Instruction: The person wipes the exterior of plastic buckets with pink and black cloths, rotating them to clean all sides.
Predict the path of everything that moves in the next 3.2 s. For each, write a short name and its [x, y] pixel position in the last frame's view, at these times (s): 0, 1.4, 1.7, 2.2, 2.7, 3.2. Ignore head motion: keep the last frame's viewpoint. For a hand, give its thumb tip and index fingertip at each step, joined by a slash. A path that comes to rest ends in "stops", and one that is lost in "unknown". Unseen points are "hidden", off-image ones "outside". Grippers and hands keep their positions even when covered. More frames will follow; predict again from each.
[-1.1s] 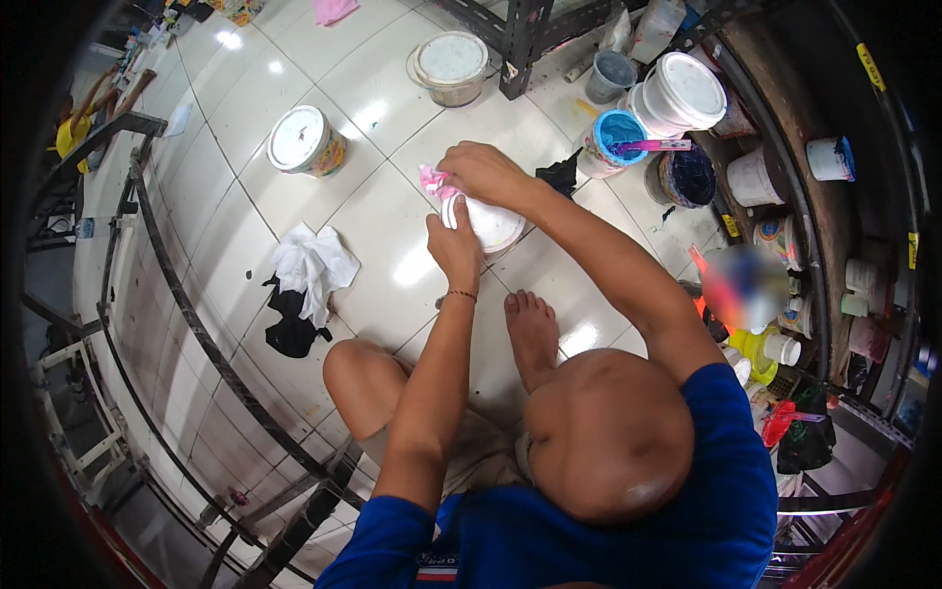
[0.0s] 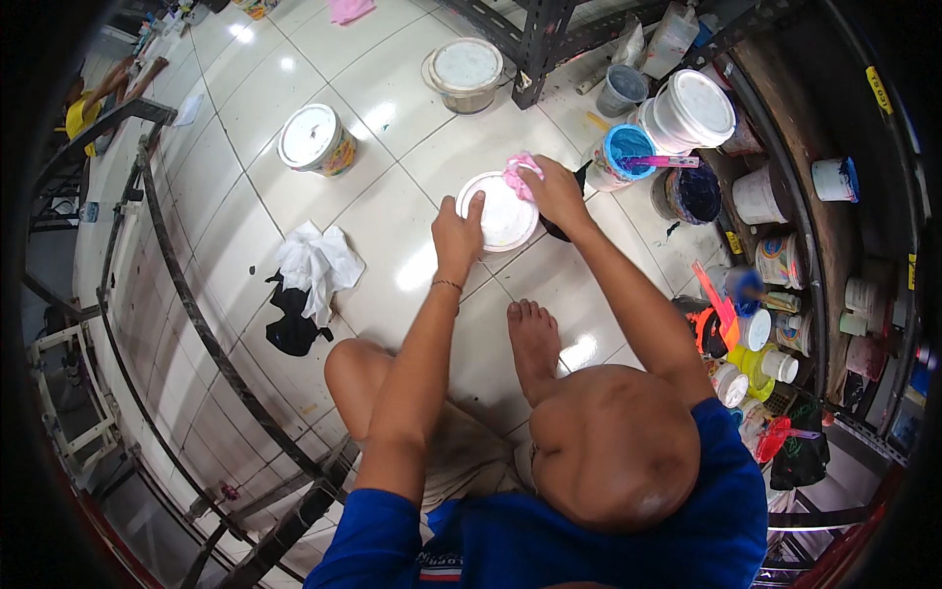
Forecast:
white lidded plastic bucket: [499, 212] [485, 204] [479, 196] [290, 122] stops
pink and white cloth: [521, 174] [590, 211] [570, 237] [574, 246] [568, 258] [578, 244]
left hand: [477, 191]/[460, 213] [470, 219]/[448, 231] [458, 201]/[449, 212] [244, 120]/[257, 124] [263, 137]/[284, 136] [344, 157]/[351, 157]
right hand: [523, 167]/[531, 163] [592, 219]/[585, 211] [573, 241]/[564, 232] [576, 247]/[569, 243] [570, 260]/[564, 258] [583, 250]/[579, 246]

